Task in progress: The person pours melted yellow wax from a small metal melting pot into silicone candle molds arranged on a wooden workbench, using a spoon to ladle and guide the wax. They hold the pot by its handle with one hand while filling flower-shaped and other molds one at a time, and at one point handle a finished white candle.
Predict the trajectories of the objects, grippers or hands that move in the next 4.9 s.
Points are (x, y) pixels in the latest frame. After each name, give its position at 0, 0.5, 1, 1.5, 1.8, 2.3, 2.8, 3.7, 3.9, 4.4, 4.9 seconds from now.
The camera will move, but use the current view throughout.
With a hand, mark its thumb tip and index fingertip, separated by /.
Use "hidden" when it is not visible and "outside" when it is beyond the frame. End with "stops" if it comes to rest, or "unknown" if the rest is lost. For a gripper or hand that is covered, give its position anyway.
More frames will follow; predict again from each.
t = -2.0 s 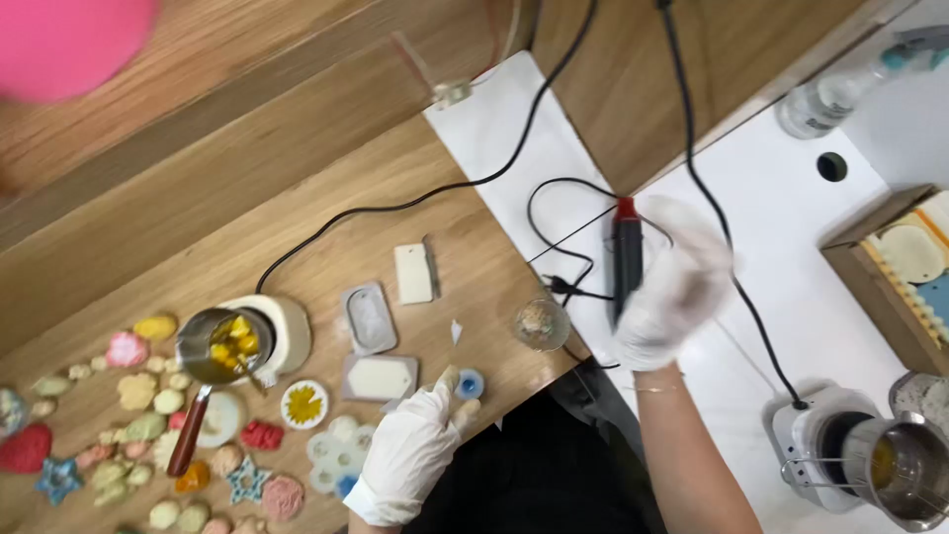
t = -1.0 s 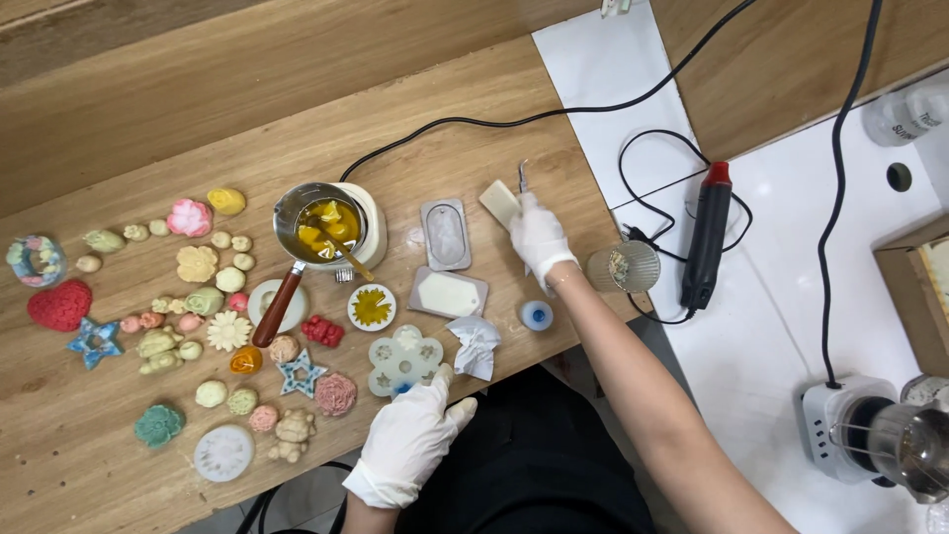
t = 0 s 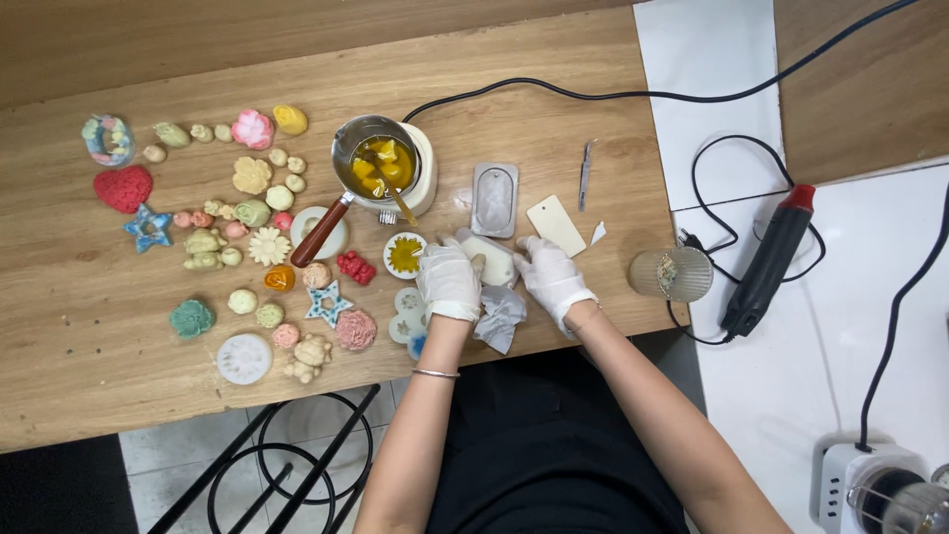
gray silicone mold with hexagonal cavity: (486, 261) (510, 246) (547, 254) (553, 252) (546, 232) (563, 256) (574, 263) (558, 248) (542, 230) (518, 220) (517, 219)
hexagonal white wax tag: (486, 261) (514, 246) (547, 254) (553, 252) (543, 235) (563, 256) (574, 265) (560, 246) (541, 230) (516, 221) (517, 219)
left hand: (484, 257)/(442, 235) (503, 227)/(494, 227) (528, 218)/(537, 220) (528, 214)/(535, 213) (501, 200)/(523, 200) (542, 233)/(549, 238) (547, 230)/(563, 240) (522, 218)/(547, 224) (503, 214)/(528, 215) (474, 214)/(495, 218) (476, 218)/(494, 213)
right hand: (515, 257)/(519, 245) (549, 216)/(546, 209) (590, 213)/(575, 220) (595, 208)/(581, 216) (614, 212)/(570, 215) (617, 225)/(592, 232) (632, 225)/(597, 222) (605, 196)/(575, 195) (630, 193)/(561, 189) (537, 268)/(528, 257) (538, 268)/(525, 249)

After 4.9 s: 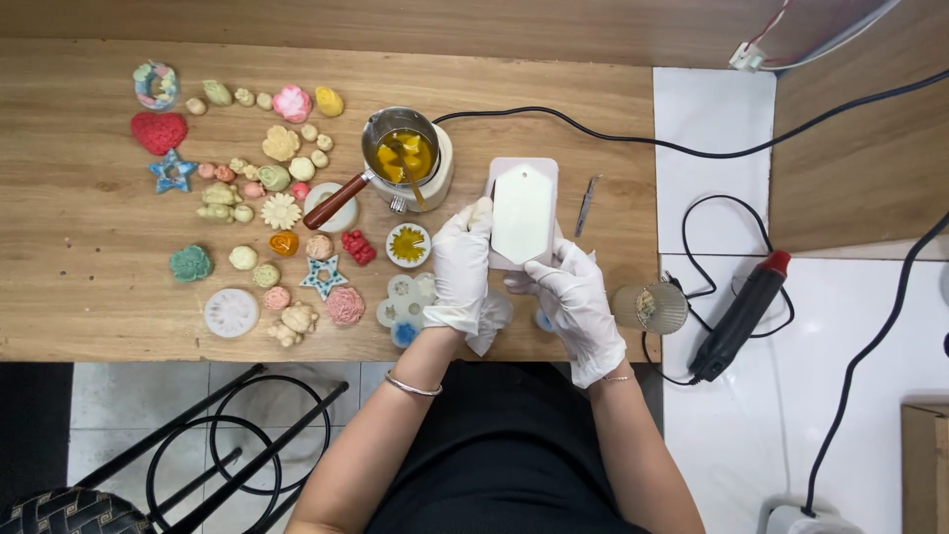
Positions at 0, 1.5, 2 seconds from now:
gray silicone mold with hexagonal cavity: (522, 214) (509, 184) (490, 281)
hexagonal white wax tag: (522, 214) (578, 188) (595, 192)
left hand: (486, 206)/(502, 208) (501, 200)/(492, 163) (485, 287)/(462, 247)
right hand: (533, 261)/(524, 244) (590, 201)/(571, 162) (606, 214)/(581, 169)

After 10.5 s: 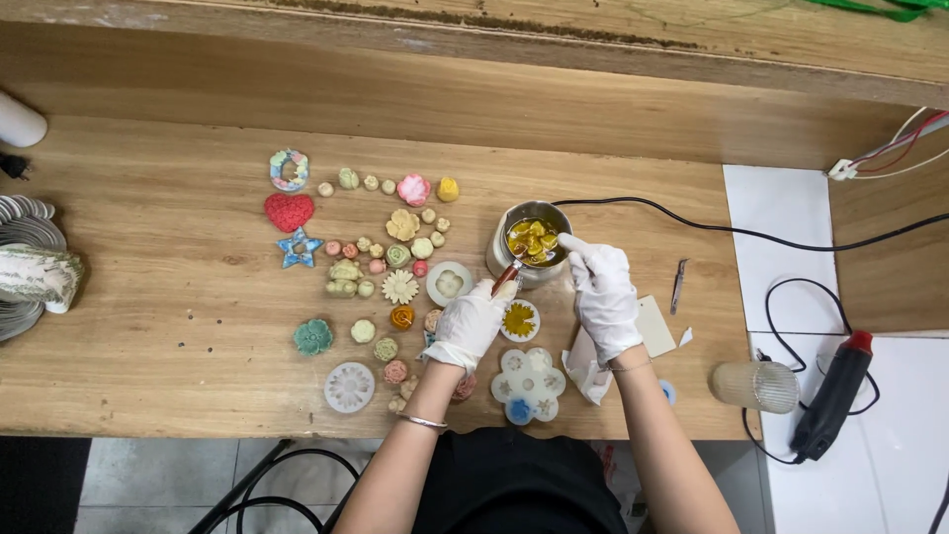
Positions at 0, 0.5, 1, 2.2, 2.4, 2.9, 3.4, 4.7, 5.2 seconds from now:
left hand: (512, 288)/(500, 296) (511, 291)/(496, 297) (507, 297)/(490, 304) (512, 292)/(490, 306) stops
right hand: (567, 259)/(560, 244) (559, 273)/(547, 262) (553, 263)/(550, 252) (560, 271)/(552, 262) (570, 262)/(561, 248) (559, 262)/(551, 257) (566, 257)/(558, 250) stops

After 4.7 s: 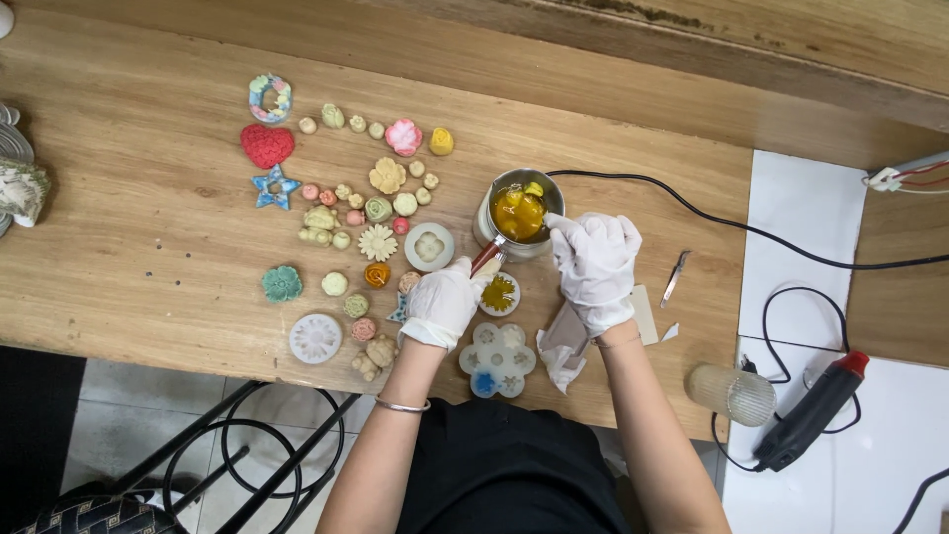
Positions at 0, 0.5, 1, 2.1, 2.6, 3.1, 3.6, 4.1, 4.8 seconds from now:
small gold spoon: (538, 214) (537, 217) (533, 219) (525, 217) (530, 223) (532, 229) (538, 221) (537, 220) (546, 247)
left hand: (495, 266)/(467, 280) (492, 268)/(468, 276) (494, 264)/(469, 277) (489, 268)/(469, 274) (495, 264)/(469, 276) (490, 269)/(468, 276) (495, 265)/(468, 277) (488, 270)/(468, 273) (465, 310)/(429, 273)
right hand: (555, 235)/(550, 221) (553, 234)/(548, 219) (548, 235)/(544, 220) (535, 230)/(530, 218) (542, 234)/(538, 226) (553, 240)/(544, 237) (557, 229)/(550, 220) (556, 234)/(550, 231) (584, 284)/(599, 263)

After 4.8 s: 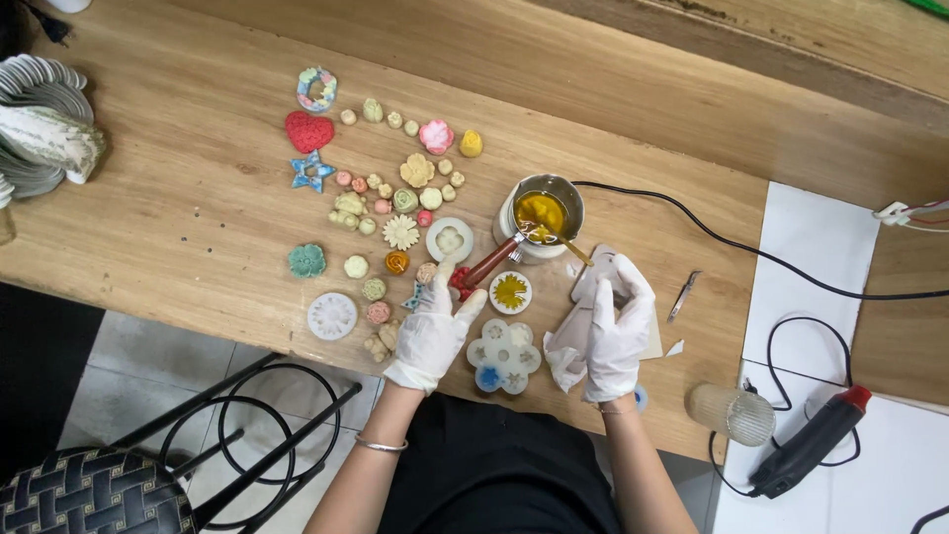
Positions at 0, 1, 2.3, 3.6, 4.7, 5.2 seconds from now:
small metal pot with wooden handle: (546, 211) (546, 211) (522, 203) (465, 203) stops
small gold spoon: (568, 245) (568, 245) (526, 213) hidden (419, 220) (419, 220)
left hand: (481, 300)/(449, 262) (445, 381)/(438, 365) (477, 255)/(457, 232) (454, 401)/(444, 398) outside/(48, 175) unknown
right hand: (598, 284)/(615, 265) (503, 266)/(502, 264) (556, 228)/(545, 215) (368, 257)/(383, 188) (98, 333)/(98, 329) unknown

